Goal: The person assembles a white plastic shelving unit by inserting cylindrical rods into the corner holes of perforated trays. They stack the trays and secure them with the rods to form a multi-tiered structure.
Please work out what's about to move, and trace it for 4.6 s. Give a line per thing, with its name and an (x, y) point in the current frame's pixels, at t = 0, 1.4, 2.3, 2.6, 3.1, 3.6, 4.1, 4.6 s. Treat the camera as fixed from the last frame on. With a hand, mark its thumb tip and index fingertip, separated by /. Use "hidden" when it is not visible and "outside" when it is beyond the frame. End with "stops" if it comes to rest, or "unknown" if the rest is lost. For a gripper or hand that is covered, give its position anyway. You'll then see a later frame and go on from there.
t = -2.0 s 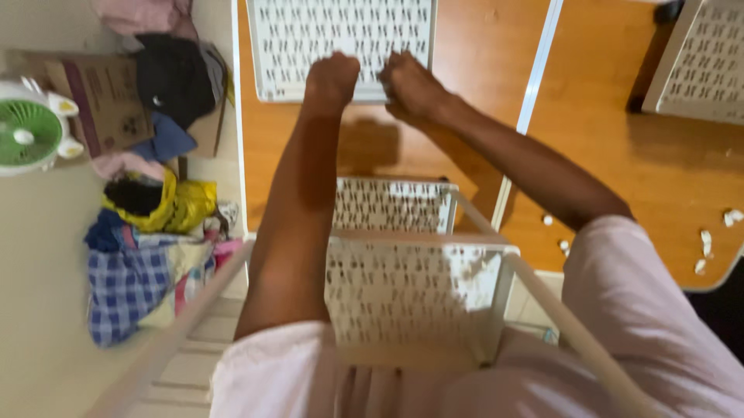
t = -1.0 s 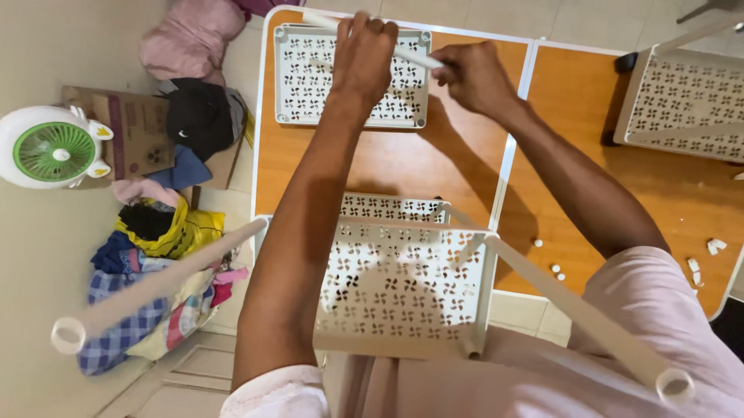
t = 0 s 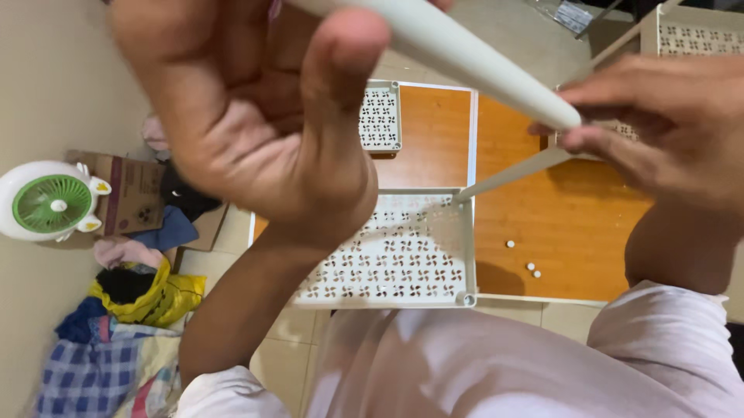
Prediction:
white perforated shelving unit: (384, 250) (376, 234) (381, 251) (382, 256) (382, 254) (381, 253) stops
white plastic rod: (453, 49) (529, 254) (549, 305) (566, 300) (542, 317) (547, 319) (553, 321) (565, 308)
left hand: (351, 39)/outside (479, 282)/(481, 247) (487, 298)/(484, 282) (490, 308)/(487, 292) (491, 306)/(487, 293) (485, 307)/(488, 296) (490, 310)/(491, 296) (497, 302)/(490, 290)
right hand: (558, 135)/(552, 101) (505, 273)/(508, 258) (504, 302)/(501, 291) (505, 305)/(502, 295) (520, 313)/(507, 302) (527, 323)/(507, 304) (515, 305)/(505, 293) (516, 292)/(497, 293)

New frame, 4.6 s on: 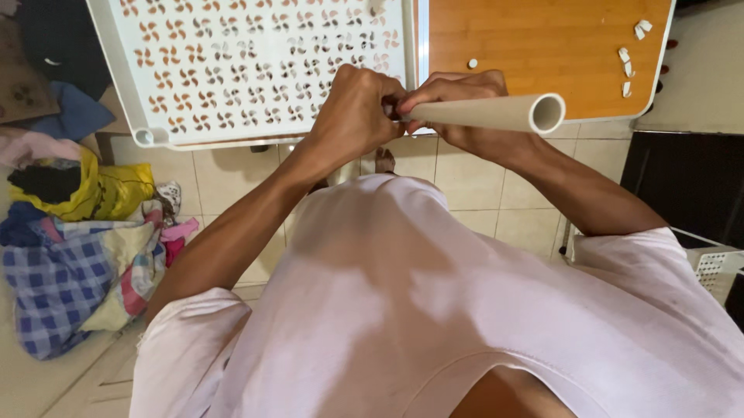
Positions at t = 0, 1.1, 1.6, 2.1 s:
white perforated shelving unit: (258, 60) (287, 71) (266, 78) hidden
white plastic rod: (486, 113) (517, 49) (455, 66) hidden
left hand: (412, 122)/(405, 107) (429, 94)/(427, 82) (426, 95)/(425, 75) unknown
right hand: (430, 101)/(404, 103) (460, 78)/(447, 76) (446, 72)/(442, 74) (487, 83)/(511, 57)

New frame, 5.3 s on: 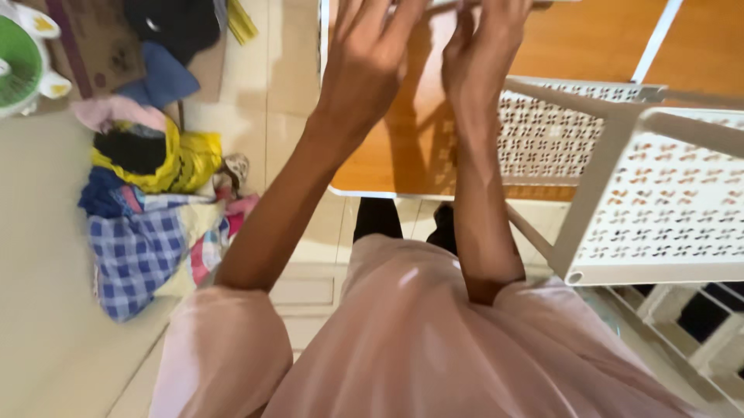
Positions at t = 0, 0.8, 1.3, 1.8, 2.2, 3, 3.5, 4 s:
white perforated shelving unit: (674, 192) (674, 192) (674, 192) (674, 192) outside outside outside outside
white plastic rod: (442, 8) (703, 320) (668, 288) (643, 292) (710, 327) (704, 325) (688, 286) (698, 318)
left hand: (396, 26)/outside outside (668, 332)/(686, 330) (566, 285)/(598, 264) (570, 278)/(599, 267) (566, 265)/(592, 263) (574, 259)/(582, 262) (566, 256)/(580, 259)
right hand: (471, 9)/outside (607, 260)/(647, 244) outside (691, 286)/(691, 286) (676, 325)/(698, 329) (657, 318)/(677, 334) (615, 280)/(607, 291) (657, 335)/(623, 302)

